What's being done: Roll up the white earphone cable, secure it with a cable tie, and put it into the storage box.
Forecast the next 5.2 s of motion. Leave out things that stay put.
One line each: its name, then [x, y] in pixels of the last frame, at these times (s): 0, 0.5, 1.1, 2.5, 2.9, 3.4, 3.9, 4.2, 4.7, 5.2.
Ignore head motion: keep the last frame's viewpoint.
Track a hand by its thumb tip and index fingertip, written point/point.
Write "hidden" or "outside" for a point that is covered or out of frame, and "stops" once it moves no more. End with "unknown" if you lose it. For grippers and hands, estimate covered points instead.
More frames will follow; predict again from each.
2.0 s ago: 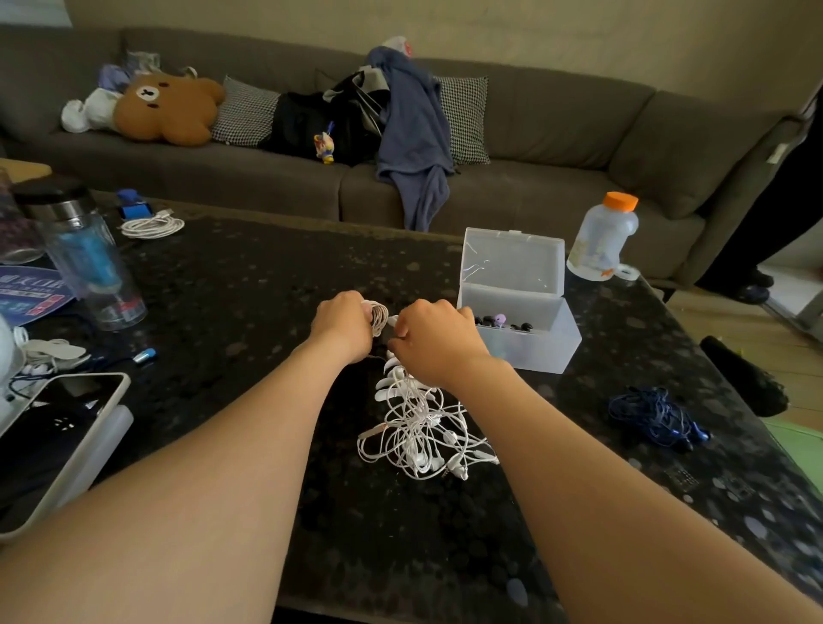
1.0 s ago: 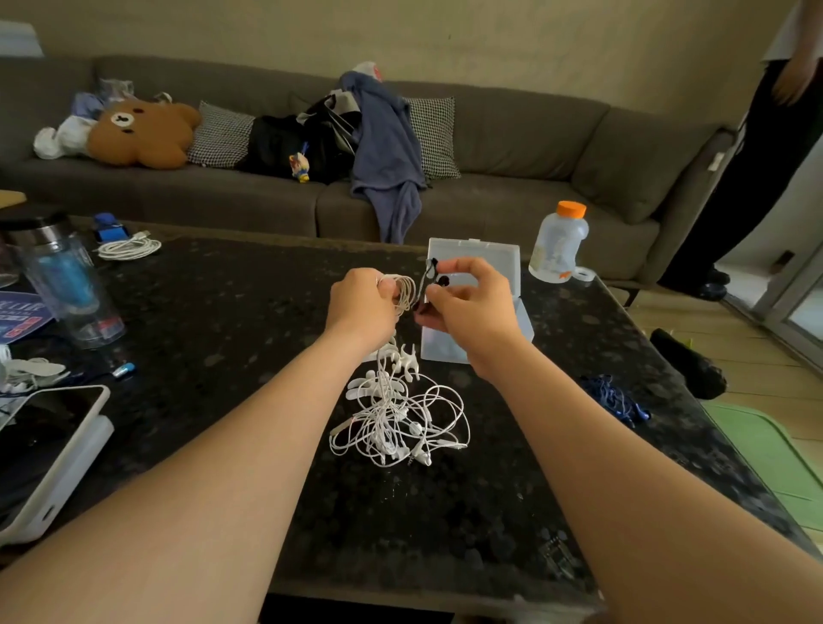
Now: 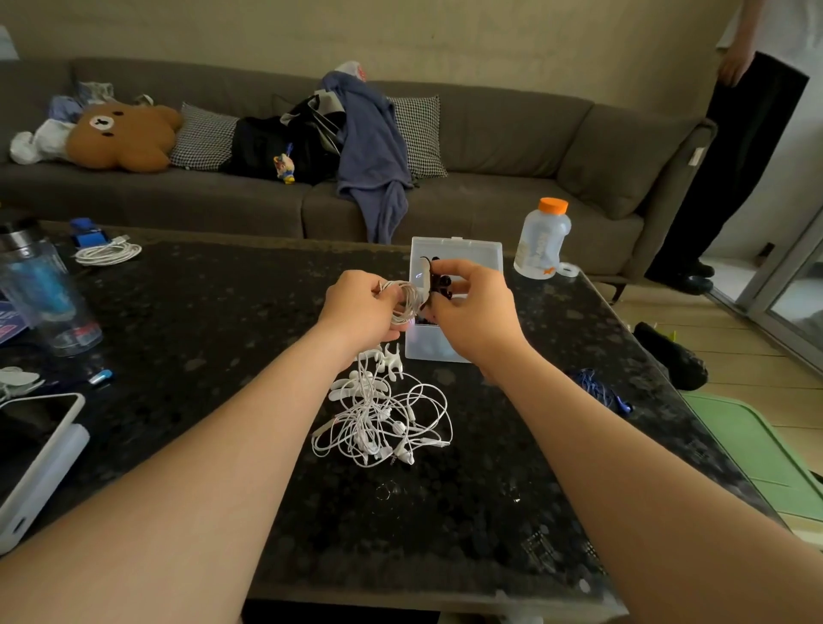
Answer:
coiled white earphone cable: [408, 300] [405, 299] [407, 300] [388, 292] [391, 301] [402, 301] [410, 310] [421, 308] [463, 288] [475, 299]
black cable tie: [437, 284] [426, 291] [424, 298] [405, 299] [404, 313] [407, 311] [423, 305] [431, 303] [464, 281] [481, 286]
left hand: [396, 288]/[402, 294] [408, 285]/[417, 303] [405, 292]/[410, 308] [383, 288]/[392, 291] [391, 294]/[402, 294] [398, 293]/[409, 292] [400, 317]/[423, 316] [408, 305]/[421, 305] [429, 284]/[450, 292] [450, 315]/[463, 304]
right hand: [432, 294]/[432, 264] [422, 300]/[423, 255] [418, 308]/[420, 279] [399, 317]/[413, 274] [400, 330]/[409, 299] [396, 333]/[411, 283] [421, 327]/[424, 277] [426, 325]/[428, 299] [456, 303]/[468, 261] [487, 300]/[492, 293]

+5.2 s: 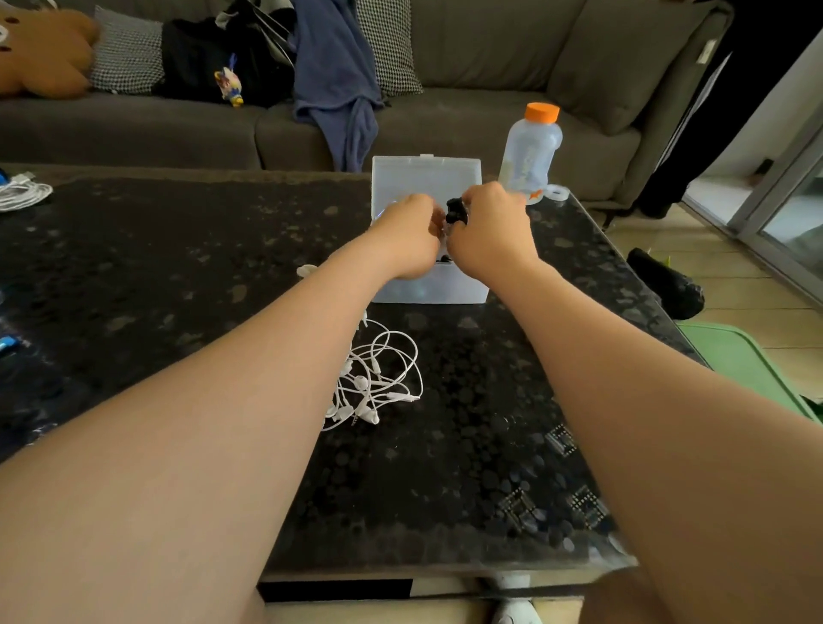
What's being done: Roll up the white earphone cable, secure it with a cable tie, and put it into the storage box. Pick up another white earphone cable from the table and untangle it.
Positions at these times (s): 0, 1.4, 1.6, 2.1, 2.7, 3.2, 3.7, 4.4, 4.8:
coiled white earphone cable: [446, 226] hidden hidden [461, 262] stops
black cable tie: [455, 211] hidden hidden [457, 259] stops
tangled white earphones: [366, 380] [366, 380] [366, 380] [339, 378] [392, 339] [382, 357] [364, 352] [345, 345] [334, 341]
left hand: [420, 248]/[436, 235] [377, 252]/[397, 237] [349, 257]/[364, 265] [338, 300]/[359, 324] [322, 356]/[323, 339] [383, 283]/[398, 309] [358, 317]/[375, 335] [362, 301]/[379, 306] [381, 291]/[364, 314]
right hand: [463, 228]/[469, 220] [414, 230]/[426, 215] [377, 253]/[384, 253] [366, 353]/[364, 363] [426, 223]/[419, 241] [409, 239]/[416, 240] [407, 224]/[414, 249] [394, 268]/[405, 261] [413, 291]/[428, 293]

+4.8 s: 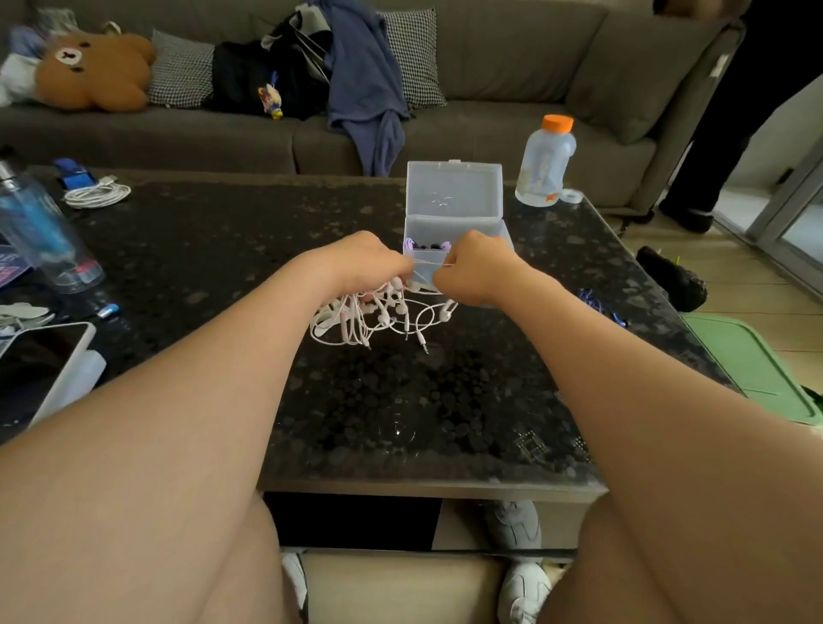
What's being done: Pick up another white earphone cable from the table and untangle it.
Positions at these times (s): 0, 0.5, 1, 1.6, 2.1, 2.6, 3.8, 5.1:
tangled white earphones: [375, 313] [367, 310] [361, 314] [365, 320] [368, 315] [365, 318] [390, 306] [405, 304]
left hand: [417, 269]/[402, 289] [417, 271]/[385, 279] [389, 274]/[384, 293] [387, 284]/[370, 285] [388, 277]/[372, 277] [386, 284]/[392, 286] [407, 247]/[393, 246] [396, 196]/[401, 207]
right hand: [442, 272]/[455, 275] [435, 307]/[447, 318] [421, 271]/[419, 252] [451, 180]/[455, 207] [442, 258]/[445, 265] [435, 329]/[421, 320] [416, 293]/[430, 312] [448, 309]/[454, 299]

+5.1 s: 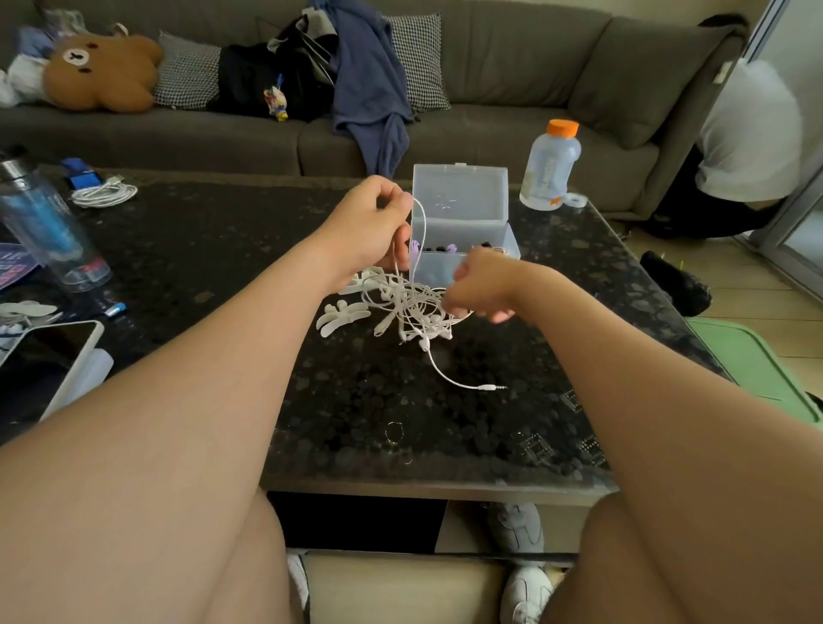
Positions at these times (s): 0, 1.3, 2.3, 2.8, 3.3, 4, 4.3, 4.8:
tangled white earphones: [411, 306] [414, 290] [419, 303] [415, 300] [392, 298] [411, 317] [419, 321] [428, 318]
left hand: [404, 199]/[409, 209] [390, 279]/[374, 267] [383, 246]/[367, 264] [355, 254]/[360, 253] [371, 245]/[399, 260] [412, 254]/[412, 264] [420, 252]/[415, 254] [413, 306]/[419, 291]
right hand: [455, 312]/[460, 301] [451, 187]/[453, 164] [451, 272]/[465, 250] [443, 264]/[465, 274] [417, 308]/[402, 333] [413, 295]/[406, 294] [413, 282]/[422, 300] [433, 262]/[432, 264]

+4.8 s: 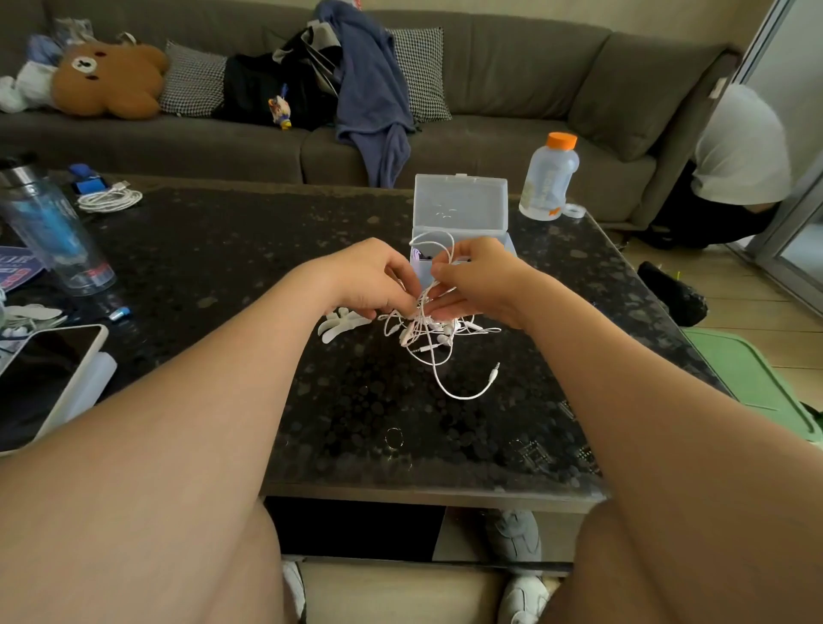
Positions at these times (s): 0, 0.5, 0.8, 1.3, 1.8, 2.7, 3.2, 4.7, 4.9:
tangled white earphones: [428, 325] [424, 314] [395, 301] [396, 313] [388, 311] [399, 314] [381, 311] [408, 315] [408, 314]
left hand: [414, 314]/[420, 298] [399, 252]/[399, 249] [392, 224]/[390, 226] [447, 220]/[405, 226] [377, 281]/[386, 243] [385, 295]/[392, 246] [370, 234]/[391, 230] [400, 255]/[404, 248] [409, 249]/[417, 250]
right hand: [434, 270]/[433, 273] [444, 291]/[440, 271] [421, 351]/[424, 357] [409, 280]/[405, 279] [476, 203]/[467, 232] [483, 229]/[473, 230] [393, 344]/[435, 372] [440, 264]/[434, 270] [446, 275]/[420, 278]

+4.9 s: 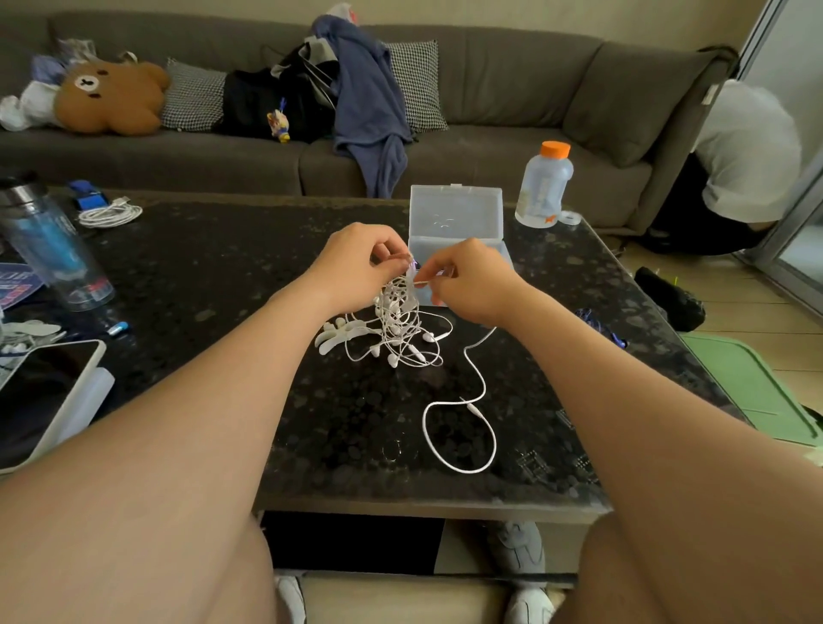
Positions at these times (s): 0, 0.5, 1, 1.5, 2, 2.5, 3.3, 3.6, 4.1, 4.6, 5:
tangled white earphones: [404, 324] [407, 326] [408, 329] [401, 328] [405, 327] [399, 320] [406, 314] [393, 314] [397, 317] [382, 308] [385, 310]
left hand: [403, 260]/[411, 260] [412, 267]/[403, 253] [396, 253]/[400, 256] [394, 239]/[395, 240] [418, 241]/[411, 246] [401, 209]/[399, 216] [442, 248]/[404, 277] [403, 255]/[367, 282] [389, 274]/[366, 280] [365, 258]/[334, 265] [358, 245]/[355, 263]
right hand: [441, 285]/[415, 288] [419, 286]/[432, 304] [431, 295]/[420, 285] [430, 280]/[431, 300] [399, 278]/[405, 279] [422, 314]/[423, 312] [459, 227]/[450, 236] [445, 240]/[440, 238] [459, 251]/[471, 241] [446, 246]/[466, 237] [434, 242]/[440, 246]

